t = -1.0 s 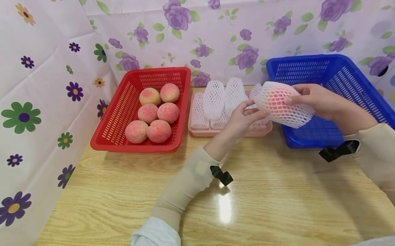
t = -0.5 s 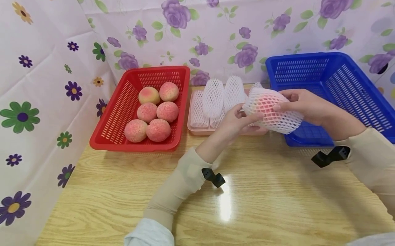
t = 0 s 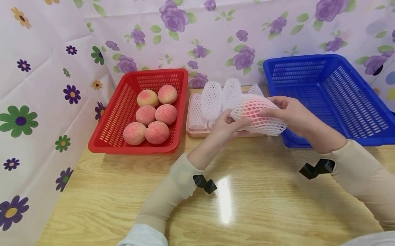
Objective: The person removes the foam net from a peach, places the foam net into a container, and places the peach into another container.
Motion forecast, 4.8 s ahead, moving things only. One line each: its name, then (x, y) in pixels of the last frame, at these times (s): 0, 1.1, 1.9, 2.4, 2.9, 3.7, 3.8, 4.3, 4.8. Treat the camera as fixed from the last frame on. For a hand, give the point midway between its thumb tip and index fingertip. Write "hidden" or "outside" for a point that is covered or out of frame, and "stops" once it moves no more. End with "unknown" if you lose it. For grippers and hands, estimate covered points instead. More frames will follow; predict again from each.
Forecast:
pink peach: (254, 114) (244, 118) (246, 118) (248, 120) (245, 123) (240, 125) (239, 125) (234, 125) (228, 114)
white foam net sleeve: (259, 115) (247, 118) (247, 119) (250, 122) (248, 125) (247, 126) (247, 126) (247, 126) (243, 112)
left hand: (246, 116) (234, 117) (229, 117) (221, 114) (223, 120) (229, 124) (229, 124) (228, 123) (221, 114)
right hand: (255, 108) (246, 112) (247, 112) (250, 114) (248, 118) (247, 120) (247, 120) (246, 119) (249, 117)

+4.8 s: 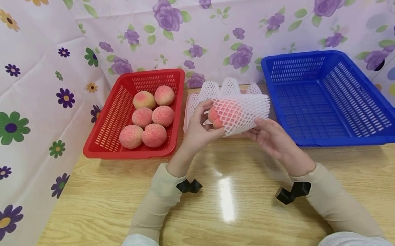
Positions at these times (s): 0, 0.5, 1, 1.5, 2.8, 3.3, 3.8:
pink peach: (225, 115) (225, 114) (218, 115) (202, 113) (137, 110) (139, 114) (140, 114)
white foam net sleeve: (241, 113) (243, 111) (247, 101) (249, 90) (257, 85) (250, 95) (247, 100)
left hand: (218, 115) (219, 116) (216, 115) (199, 111) (136, 103) (137, 110) (139, 109)
right hand: (247, 117) (250, 118) (254, 103) (256, 88) (257, 74) (250, 84) (247, 92)

